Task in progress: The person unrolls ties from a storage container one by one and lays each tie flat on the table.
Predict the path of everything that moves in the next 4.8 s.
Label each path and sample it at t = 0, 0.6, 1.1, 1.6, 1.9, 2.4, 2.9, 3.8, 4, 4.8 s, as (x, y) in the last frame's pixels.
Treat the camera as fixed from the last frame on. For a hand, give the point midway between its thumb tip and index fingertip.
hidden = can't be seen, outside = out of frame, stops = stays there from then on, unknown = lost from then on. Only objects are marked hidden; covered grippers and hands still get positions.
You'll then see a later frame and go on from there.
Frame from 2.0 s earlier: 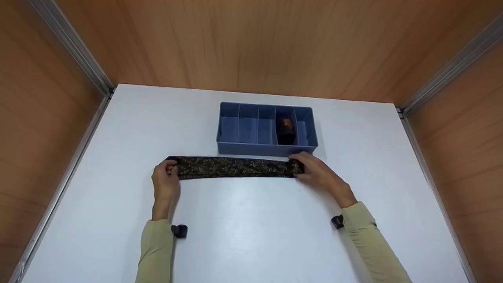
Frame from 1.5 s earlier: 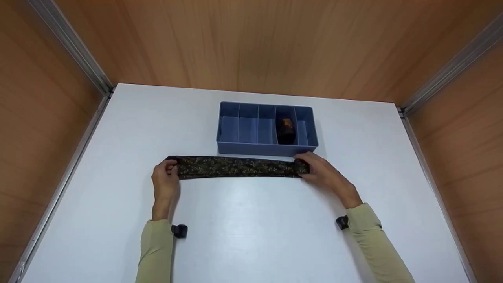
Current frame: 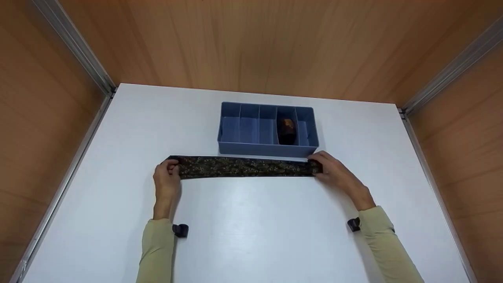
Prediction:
dark green floral tie: (244, 167) (248, 167) (251, 167) (252, 167) (254, 167) (256, 167) (258, 167) (260, 167) (261, 168) (264, 167)
right hand: (308, 166) (317, 167) (322, 167) (324, 167) (326, 167) (330, 169) (336, 169) (340, 170) (343, 171) (348, 170)

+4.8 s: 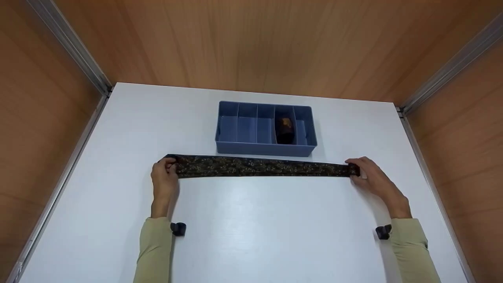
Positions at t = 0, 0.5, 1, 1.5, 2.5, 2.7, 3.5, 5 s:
dark green floral tie: (262, 167) (264, 167) (265, 167) (268, 167) (272, 168) stops
right hand: (346, 170) (350, 171) (353, 172) (357, 173) (368, 175) (370, 175) (379, 176) (383, 171)

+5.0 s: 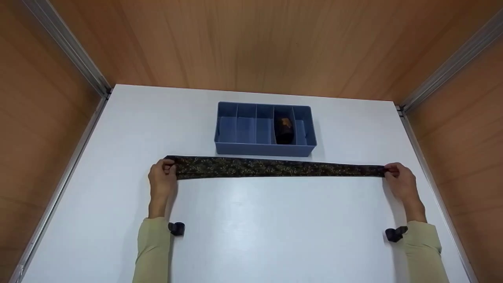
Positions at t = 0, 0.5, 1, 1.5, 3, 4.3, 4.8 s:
right hand: (383, 170) (387, 165) (385, 161) (382, 153) (365, 135) (334, 124) (322, 122)

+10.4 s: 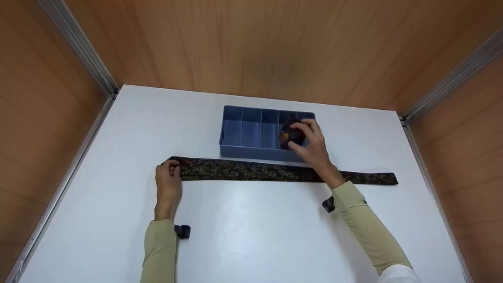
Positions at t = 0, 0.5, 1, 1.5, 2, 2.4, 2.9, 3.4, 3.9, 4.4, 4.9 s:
dark tie with orange pattern: hidden (289, 138) (282, 146) (272, 154) (262, 162) (251, 167) (239, 171) (226, 176) (213, 182) (207, 186) (200, 189)

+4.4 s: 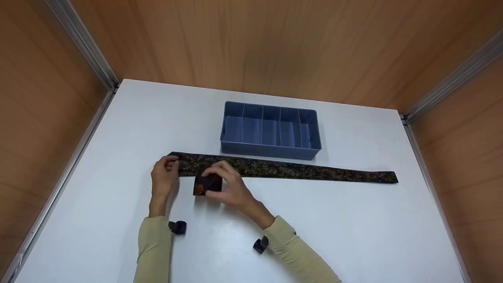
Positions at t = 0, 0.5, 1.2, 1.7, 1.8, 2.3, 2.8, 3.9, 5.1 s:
dark tie with orange pattern: (207, 182) (201, 185) (194, 188) (189, 191) (188, 190) (184, 190) (180, 190) (170, 187) (173, 189)
left hand: (173, 160) (169, 159) (166, 166) (162, 172) (162, 172) (160, 175) (158, 178) (154, 182) (160, 180)
right hand: (200, 183) (194, 187) (185, 189) (179, 190) (179, 189) (174, 188) (170, 188) stops

